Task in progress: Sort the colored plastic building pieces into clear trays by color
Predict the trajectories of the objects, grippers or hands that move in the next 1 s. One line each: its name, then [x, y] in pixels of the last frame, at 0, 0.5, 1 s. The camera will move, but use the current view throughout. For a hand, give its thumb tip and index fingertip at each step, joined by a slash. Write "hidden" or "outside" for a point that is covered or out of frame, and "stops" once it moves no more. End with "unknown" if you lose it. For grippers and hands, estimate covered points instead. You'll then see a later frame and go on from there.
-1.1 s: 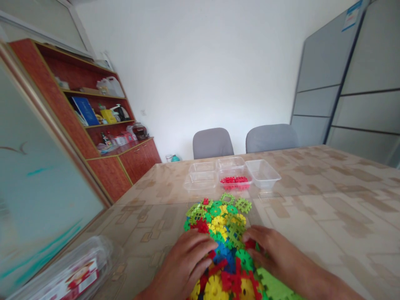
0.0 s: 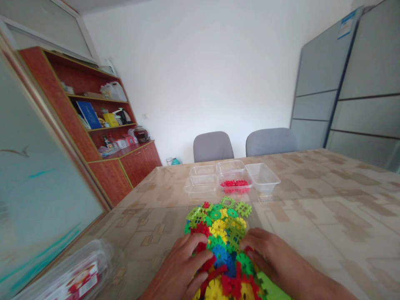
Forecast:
red plastic building piece: [248, 250] [256, 260] [258, 260]
left hand: [201, 272]/[214, 262] [210, 269]/[221, 264] [214, 277]/[224, 267]
right hand: [245, 248]/[248, 266] [250, 247]/[254, 263] [255, 246]/[258, 264]

